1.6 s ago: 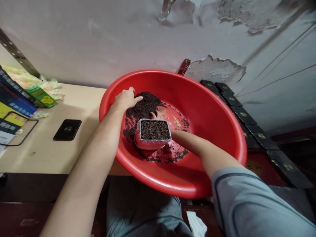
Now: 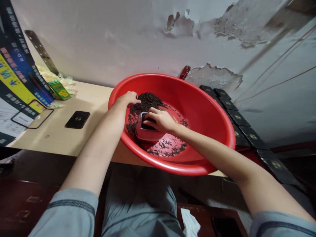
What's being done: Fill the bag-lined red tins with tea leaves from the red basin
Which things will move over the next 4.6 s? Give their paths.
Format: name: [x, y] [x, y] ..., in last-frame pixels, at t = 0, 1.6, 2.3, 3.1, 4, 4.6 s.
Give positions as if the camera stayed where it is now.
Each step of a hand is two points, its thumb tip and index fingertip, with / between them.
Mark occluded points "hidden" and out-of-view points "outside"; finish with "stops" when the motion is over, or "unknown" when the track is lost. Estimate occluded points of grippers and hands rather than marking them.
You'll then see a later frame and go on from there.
left hand: [140, 103]/[138, 101] [133, 109]/[133, 110] [137, 110]/[133, 111] [139, 114]/[135, 112] stops
right hand: [144, 121]/[145, 120] [137, 102]/[135, 98] [147, 100]/[145, 95] [149, 110]/[152, 106] [148, 103]/[150, 106] [144, 115]/[144, 115]

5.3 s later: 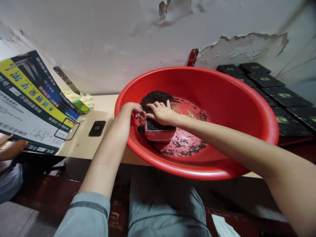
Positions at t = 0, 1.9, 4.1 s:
right hand: [145, 113]/[146, 105] [165, 98]/[162, 84] [172, 100]/[170, 104]

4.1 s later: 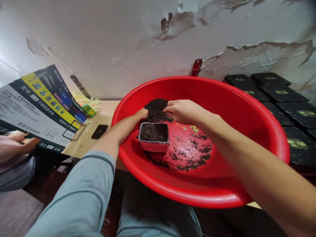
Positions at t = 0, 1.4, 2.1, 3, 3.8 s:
right hand: [167, 113]/[166, 115] [172, 121]/[169, 121] [165, 126]/[163, 129] [155, 131]/[152, 136] [165, 130]/[160, 137]

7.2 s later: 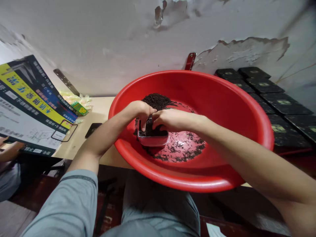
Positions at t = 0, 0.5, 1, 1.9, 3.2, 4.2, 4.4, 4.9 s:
left hand: [146, 126]/[156, 115] [148, 129]/[151, 130] [147, 130]/[149, 131] [146, 129]/[150, 129] [142, 118]/[145, 118] [145, 129]/[148, 130] [144, 129]/[148, 130] [155, 131]/[159, 131]
right hand: [161, 128]/[153, 130] [162, 126]/[154, 130] [161, 127]/[154, 129] [161, 129]/[153, 130] [164, 114]/[157, 119] [167, 125]/[161, 129] [167, 128]/[160, 131] [171, 120]/[163, 124]

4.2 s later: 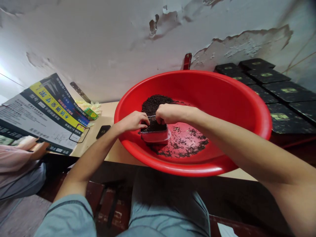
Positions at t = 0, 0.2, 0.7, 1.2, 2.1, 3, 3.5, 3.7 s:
left hand: [146, 126]/[149, 126] [146, 126]/[149, 126] [155, 126]/[159, 127] [157, 130]/[162, 131] [145, 122]/[150, 121] [147, 124]/[147, 123] [149, 125]/[148, 124] [150, 124]/[149, 124]
right hand: [165, 121]/[160, 125] [165, 123]/[159, 126] [168, 115]/[162, 119] [170, 112]/[165, 114] [158, 121]/[155, 121] [159, 120]/[156, 125] stops

